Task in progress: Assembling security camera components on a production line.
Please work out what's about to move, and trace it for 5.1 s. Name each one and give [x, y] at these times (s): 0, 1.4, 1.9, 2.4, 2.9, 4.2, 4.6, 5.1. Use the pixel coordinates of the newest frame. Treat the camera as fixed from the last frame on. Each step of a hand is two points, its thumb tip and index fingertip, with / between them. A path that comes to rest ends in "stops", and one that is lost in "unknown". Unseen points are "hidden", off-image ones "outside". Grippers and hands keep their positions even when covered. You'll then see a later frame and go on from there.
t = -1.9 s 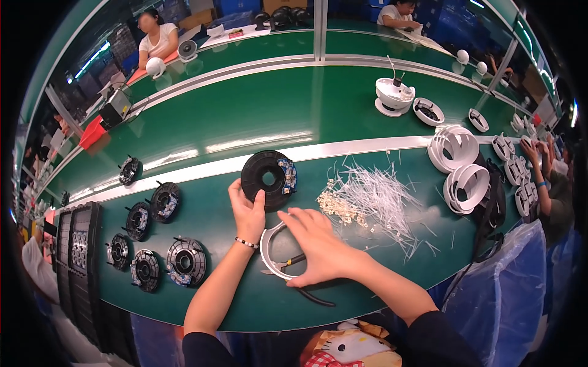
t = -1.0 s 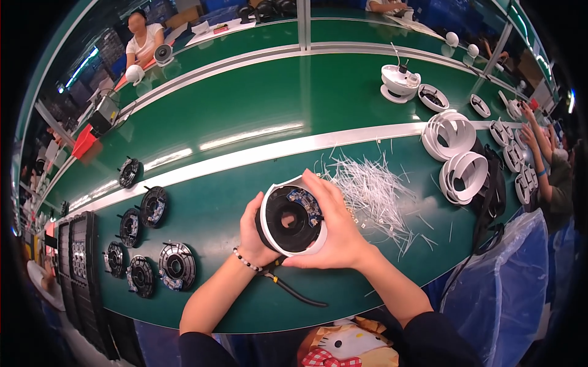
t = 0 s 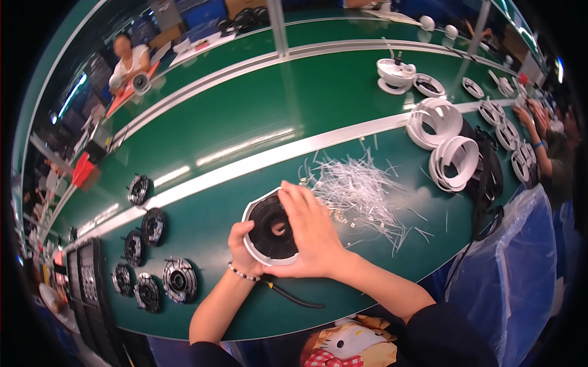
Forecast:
black disc with circuit board: [277, 228] [403, 95] stops
white plastic housing ring: [274, 228] [403, 94] stops
black disc with circuit board: [153, 226] [153, 226] [153, 226] [152, 226] [163, 210] [310, 216] [309, 223] [305, 214]
white plastic housing ring: [457, 161] [462, 162] [460, 146] [322, 273] [300, 273] [309, 215] [309, 222] [305, 214]
left hand: [249, 219]/[279, 200] [143, 188]/[140, 181] [141, 221]/[134, 209] [152, 216]/[131, 204] [160, 200]/[148, 191] [265, 182]/[314, 178] [260, 188]/[314, 188] [275, 203]/[305, 176]
right hand: [274, 265]/[285, 189] [478, 145]/[479, 135] [482, 132]/[483, 130] [350, 244]/[345, 234] [305, 304]/[288, 242] [300, 254]/[338, 170] [306, 260]/[328, 176] [299, 254]/[329, 179]

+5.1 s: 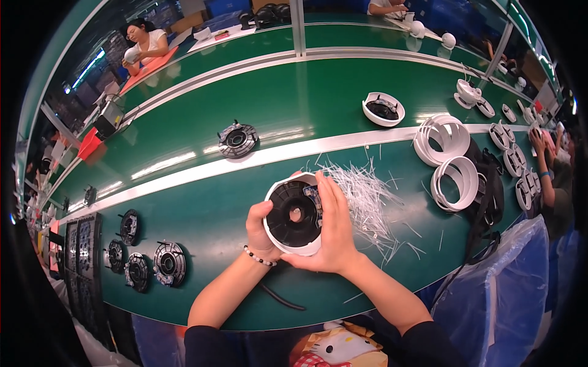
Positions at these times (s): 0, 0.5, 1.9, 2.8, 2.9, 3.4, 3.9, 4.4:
black disc with circuit board: [295, 214] [286, 217] [192, 144] stops
white plastic housing ring: [296, 214] [286, 214] [193, 143] stops
black disc with circuit board: [238, 140] [238, 140] [286, 132] [193, 213] [202, 208] [213, 207] [256, 238] [258, 235]
white plastic housing ring: [457, 183] [457, 183] [420, 228] [276, 283] [276, 283] [281, 235] [272, 236] [270, 236]
left hand: [268, 200]/[302, 177] [254, 180]/[291, 186] [289, 120]/[282, 112] [191, 201]/[203, 188] [196, 201]/[204, 189] [225, 220]/[217, 197] [237, 230]/[264, 217] [239, 234]/[259, 218]
right hand: [286, 252]/[323, 183] [317, 232]/[314, 222] [414, 243]/[421, 258] [278, 309]/[257, 255] [287, 315]/[262, 253] [288, 277]/[294, 197] [275, 274]/[296, 194] [264, 276]/[294, 200]

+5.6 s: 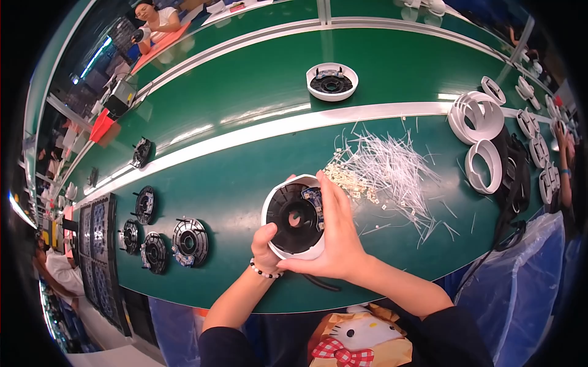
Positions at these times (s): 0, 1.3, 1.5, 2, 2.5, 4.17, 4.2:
black disc with circuit board: [295, 218] [281, 96] stops
white plastic housing ring: [296, 218] [280, 94] stops
black disc with circuit board: [190, 242] [190, 242] [190, 242] [234, 207] [288, 173] [294, 220] [295, 217]
white plastic housing ring: [484, 166] [489, 179] [417, 213] [330, 243] [347, 175] [298, 217] [299, 214]
left hand: [271, 224]/[296, 183] [223, 131]/[218, 115] [190, 222]/[188, 199] [222, 199]/[212, 198] [280, 186]/[261, 169] [277, 207]/[303, 177] [277, 205]/[301, 175]
right hand: [286, 262]/[327, 175] [485, 189]/[489, 189] [401, 253]/[410, 252] [324, 281]/[306, 231] [331, 216]/[366, 146] [292, 251]/[328, 169] [292, 251]/[329, 169]

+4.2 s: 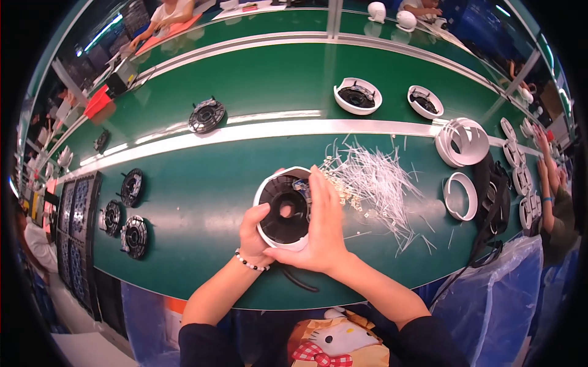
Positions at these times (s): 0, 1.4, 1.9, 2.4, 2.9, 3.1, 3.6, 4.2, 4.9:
black disc with circuit board: [286, 210] [385, 98] stops
white plastic housing ring: [288, 209] [386, 97] stops
black disc with circuit board: [207, 116] [230, 120] [220, 188] [222, 193] [281, 212] [284, 212] [279, 221] [272, 217] [268, 213]
white plastic housing ring: [459, 196] [351, 202] [294, 239] [299, 231] [295, 209] [297, 208] [291, 221] [275, 212] [270, 211]
left hand: [264, 202]/[289, 177] [221, 116]/[215, 106] [207, 172]/[214, 163] [193, 170]/[217, 166] [248, 184]/[282, 179] [253, 183]/[294, 180] [249, 190]/[290, 186] [232, 197]/[286, 184] [235, 203]/[275, 180]
right hand: [272, 249]/[316, 174] [344, 247]/[347, 241] [275, 276]/[269, 240] [307, 262]/[302, 192] [277, 250]/[326, 175] [281, 255]/[327, 176] [290, 269]/[310, 174] [263, 254]/[304, 174] [264, 252]/[289, 183]

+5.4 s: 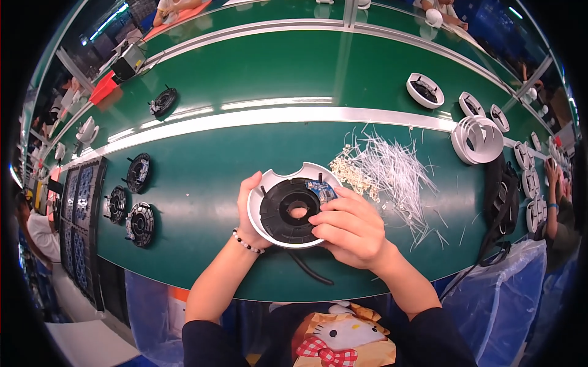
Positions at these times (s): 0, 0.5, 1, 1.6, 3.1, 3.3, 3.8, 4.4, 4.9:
black disc with circuit board: [294, 211] [305, 196] [353, 244] [365, 227] [356, 63] stops
white plastic housing ring: [294, 206] [307, 199] [355, 236] [361, 243] [357, 61] stops
black disc with circuit board: [164, 103] [164, 103] [164, 103] [164, 103] [231, 88] [230, 90] [245, 89] [262, 145] [326, 175]
white plastic housing ring: [480, 139] [480, 139] [480, 139] [480, 139] [489, 140] [449, 148] [317, 244] [307, 240] [338, 177]
left hand: [253, 171]/[298, 173] [265, 193]/[281, 159] [331, 272]/[333, 224] [330, 278]/[336, 238] [228, 76]/[224, 66] [220, 88]/[217, 76] [236, 86]/[223, 84] [242, 146]/[241, 149] [291, 181]/[306, 163]
right hand: [319, 238]/[318, 228] [345, 202]/[352, 165] [377, 203]/[369, 207] [374, 224]/[362, 220] [477, 154]/[480, 152] [434, 204]/[435, 198] [296, 287]/[301, 275] [315, 272]/[307, 202] [314, 214]/[368, 143]

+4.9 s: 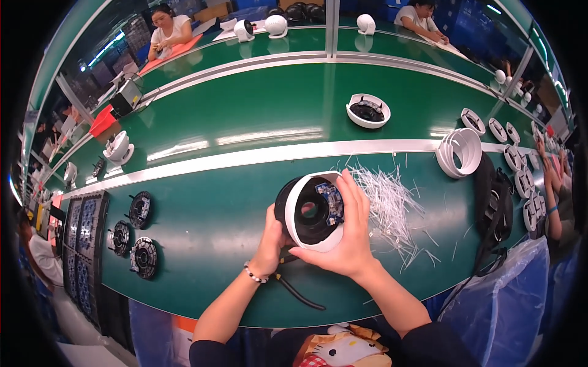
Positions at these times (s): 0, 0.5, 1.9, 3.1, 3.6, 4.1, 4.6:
black disc with circuit board: [308, 210] [296, 236] [273, 223] [327, 113] stops
white plastic housing ring: [319, 211] [303, 233] [272, 221] [328, 112] stops
black disc with circuit board: [144, 257] [144, 257] [144, 257] [147, 258] [197, 262] [214, 226] [251, 189]
white plastic housing ring: [461, 151] [461, 151] [461, 151] [480, 138] [304, 248] [323, 268] [310, 266]
left hand: [276, 217]/[292, 199] [267, 208]/[301, 204] [255, 207]/[281, 193] [139, 254]/[127, 242] [184, 248]/[167, 231] [197, 218]/[194, 212] [228, 189]/[227, 179]
right hand: [300, 246]/[343, 178] [292, 271]/[321, 195] [292, 268]/[316, 205] [466, 147]/[469, 142] [326, 284]/[318, 279] [287, 296]/[286, 237] [315, 300]/[300, 232]

